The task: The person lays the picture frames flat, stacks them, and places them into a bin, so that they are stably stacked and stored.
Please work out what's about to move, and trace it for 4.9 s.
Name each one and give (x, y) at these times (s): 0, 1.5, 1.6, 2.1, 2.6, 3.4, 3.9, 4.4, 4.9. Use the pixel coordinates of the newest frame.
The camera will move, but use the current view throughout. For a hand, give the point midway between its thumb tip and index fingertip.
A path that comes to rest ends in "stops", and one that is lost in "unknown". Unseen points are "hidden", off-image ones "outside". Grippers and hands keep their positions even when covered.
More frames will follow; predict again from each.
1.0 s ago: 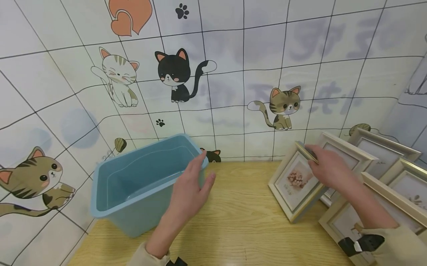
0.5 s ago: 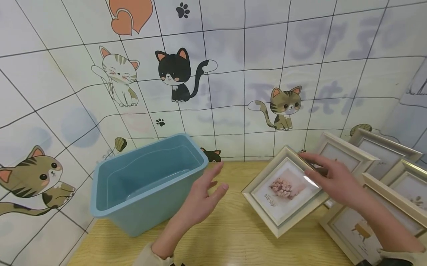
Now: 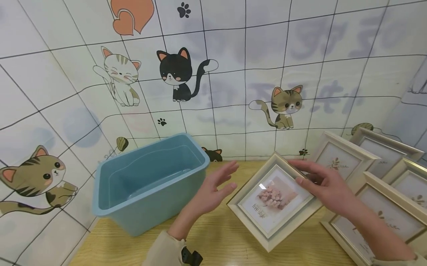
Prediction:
picture frame with pink flower photo: (274, 200) (264, 200) (264, 200) (258, 201) (255, 206) (249, 228) stops
left hand: (240, 173) (247, 177) (246, 179) (234, 184) (227, 184) (227, 200) (228, 202) stops
right hand: (295, 171) (291, 170) (292, 169) (291, 174) (291, 189) (283, 222) stops

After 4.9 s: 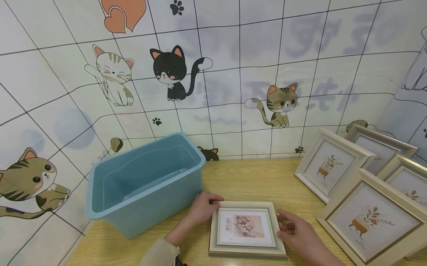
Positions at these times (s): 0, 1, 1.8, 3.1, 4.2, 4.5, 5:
picture frame with pink flower photo: (245, 228) (247, 255) stops
cream wooden picture frame with plant print: (369, 219) (369, 219) (370, 220) (295, 204) (270, 205) (271, 204) (270, 196)
left hand: (225, 203) (224, 204) (223, 200) (250, 172) (259, 171) (259, 174) (248, 180)
right hand: (280, 223) (390, 169) (384, 187) (323, 175) (293, 171) (296, 171) (300, 171)

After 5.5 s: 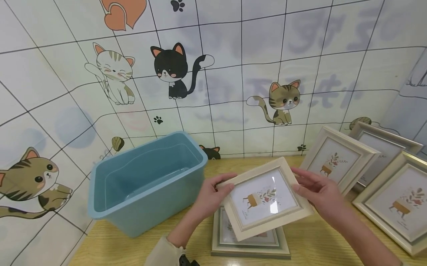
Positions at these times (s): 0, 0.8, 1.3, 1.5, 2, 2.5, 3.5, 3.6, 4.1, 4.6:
cream wooden picture frame with plant print: (264, 198) (253, 213) (251, 220) stops
left hand: (239, 181) (233, 187) (232, 195) stops
right hand: (294, 177) (286, 204) (284, 213) (283, 214) (282, 215) (282, 218) (314, 174) (323, 164) (369, 117) (359, 128)

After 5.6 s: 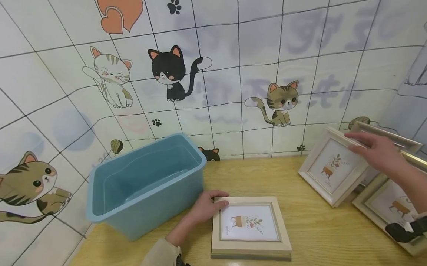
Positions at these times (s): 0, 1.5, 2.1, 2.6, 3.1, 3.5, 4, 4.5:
white gold-trimmed picture frame with plant print: (334, 166) (287, 210) (277, 214) (276, 215) (275, 214) (276, 205) (268, 198) (253, 205)
left hand: (231, 199) (256, 182) (258, 180) (256, 180) (253, 185) (245, 190) (233, 186) (222, 183)
right hand: (351, 138) (314, 175) (305, 179) (305, 179) (305, 177) (309, 173) (304, 172) (289, 199)

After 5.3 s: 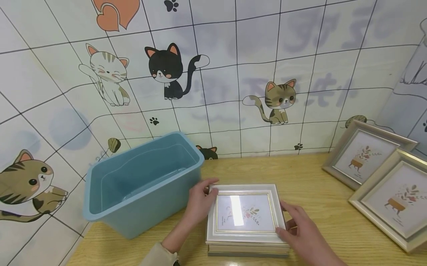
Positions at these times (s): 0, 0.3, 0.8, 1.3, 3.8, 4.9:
white gold-trimmed picture frame with plant print: (245, 214) (245, 214) (245, 216) (245, 216) (211, 232) (211, 232)
shiny gold picture frame with plant print: (402, 199) (402, 199) (402, 199) (402, 199) (355, 196) (264, 208)
left hand: (221, 184) (221, 187) (222, 191) (222, 191) (227, 182) (249, 175)
right hand: (280, 216) (280, 217) (279, 218) (279, 218) (393, 160) (290, 166)

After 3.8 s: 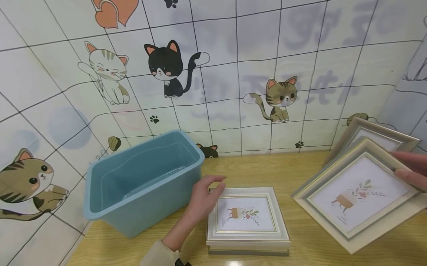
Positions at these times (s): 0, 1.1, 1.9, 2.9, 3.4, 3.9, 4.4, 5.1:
shiny gold picture frame with plant print: (357, 194) (266, 206) (260, 210) (271, 204) (275, 195) (274, 186) (270, 181) (254, 199)
left hand: (228, 180) (250, 173) (253, 173) (256, 179) (251, 180) (239, 177) (230, 168) (223, 171)
right hand: (395, 158) (291, 165) (286, 170) (300, 167) (305, 162) (307, 159) (307, 159) (292, 185)

